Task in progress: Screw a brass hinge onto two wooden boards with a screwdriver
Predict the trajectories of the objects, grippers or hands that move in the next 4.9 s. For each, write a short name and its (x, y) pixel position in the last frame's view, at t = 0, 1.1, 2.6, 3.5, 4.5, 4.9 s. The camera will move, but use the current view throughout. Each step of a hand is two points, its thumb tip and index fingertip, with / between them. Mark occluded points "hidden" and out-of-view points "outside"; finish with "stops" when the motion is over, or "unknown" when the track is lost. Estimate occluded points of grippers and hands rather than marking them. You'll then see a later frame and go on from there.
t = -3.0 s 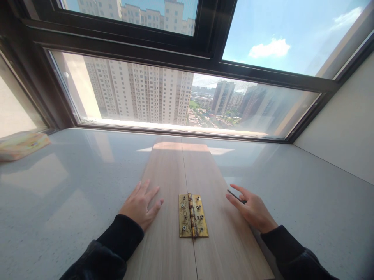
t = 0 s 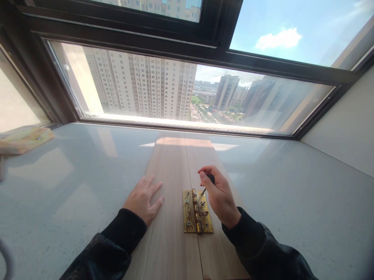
black-handled screwdriver: (209, 182) (207, 185) (204, 175) (212, 178) (211, 181) (208, 183)
right hand: (202, 173)/(200, 175) (206, 179)/(205, 184) (215, 170)/(212, 169) (221, 170)/(218, 167) (218, 174)/(217, 171) (212, 180)/(213, 176)

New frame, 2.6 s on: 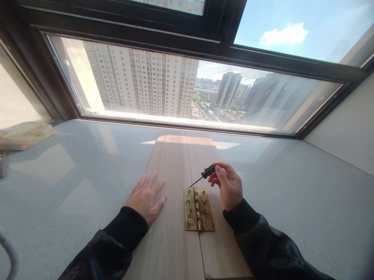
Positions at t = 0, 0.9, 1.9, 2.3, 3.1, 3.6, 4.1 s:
black-handled screwdriver: (206, 173) (215, 177) (214, 179) (211, 182) (206, 184) (206, 185) (211, 182)
right hand: (218, 168)/(215, 167) (225, 169)/(221, 166) (222, 173)/(220, 169) (215, 178)/(216, 174) (209, 178)/(201, 180) (208, 180)/(206, 176) (215, 173)/(205, 182)

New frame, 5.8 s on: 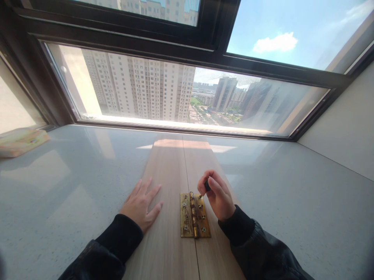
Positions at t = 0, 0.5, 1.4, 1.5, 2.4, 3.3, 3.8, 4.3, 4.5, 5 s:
right hand: (209, 178)/(205, 182) (209, 176)/(198, 181) (211, 180)/(205, 179) (211, 179)/(207, 182) (211, 180)/(208, 183) (212, 180)/(207, 186) (219, 173)/(210, 193) (215, 180)/(207, 183) (214, 175)/(203, 186) (211, 180)/(206, 185)

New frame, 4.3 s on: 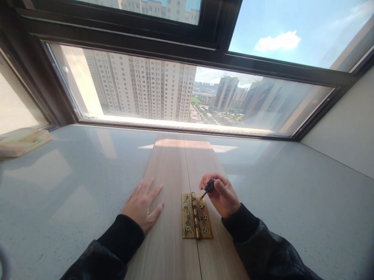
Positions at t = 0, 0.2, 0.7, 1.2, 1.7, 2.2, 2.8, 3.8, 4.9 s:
right hand: (217, 181)/(209, 184) (216, 176)/(205, 187) (213, 181)/(208, 186) (220, 173)/(209, 191) (217, 174)/(204, 188) (213, 182)/(206, 187) (215, 174)/(204, 184) stops

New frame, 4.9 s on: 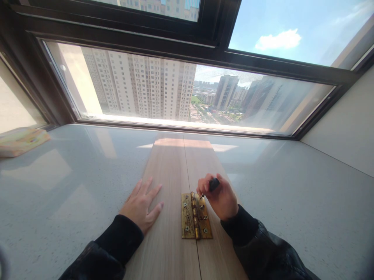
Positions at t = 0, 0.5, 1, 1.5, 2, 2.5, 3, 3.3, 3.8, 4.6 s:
black-handled screwdriver: (213, 186) (211, 188) (213, 185) (212, 185) (217, 188) (217, 189) (222, 179) (209, 188) (209, 192) (224, 180)
small metal screw: (202, 197) (202, 196) (203, 196) (202, 197) (202, 197) (201, 197) (202, 197) (201, 196) (201, 196) (210, 177)
right hand: (217, 174)/(208, 188) (218, 176)/(207, 191) (223, 174)/(210, 187) (221, 173)/(206, 182) (227, 171)/(210, 185) (229, 172)/(210, 187) (211, 179)/(212, 186) (200, 189)/(210, 195) (203, 193)/(210, 197) (215, 179)/(218, 178)

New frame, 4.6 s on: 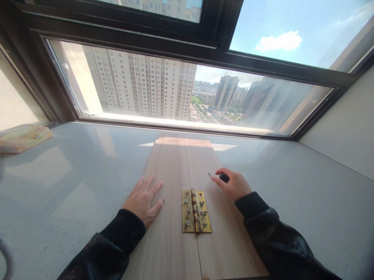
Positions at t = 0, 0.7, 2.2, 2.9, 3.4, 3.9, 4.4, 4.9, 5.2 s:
black-handled screwdriver: (224, 178) (217, 190) (214, 193) (214, 195) (214, 194) (209, 200) (211, 193) stops
right hand: (215, 176)/(217, 176) (221, 181)/(222, 187) (217, 174)/(223, 192) (217, 171)/(221, 193) (210, 184)/(224, 194) (213, 198)/(222, 201) (210, 186)/(212, 192) (216, 197)/(212, 197) (211, 186)/(214, 190)

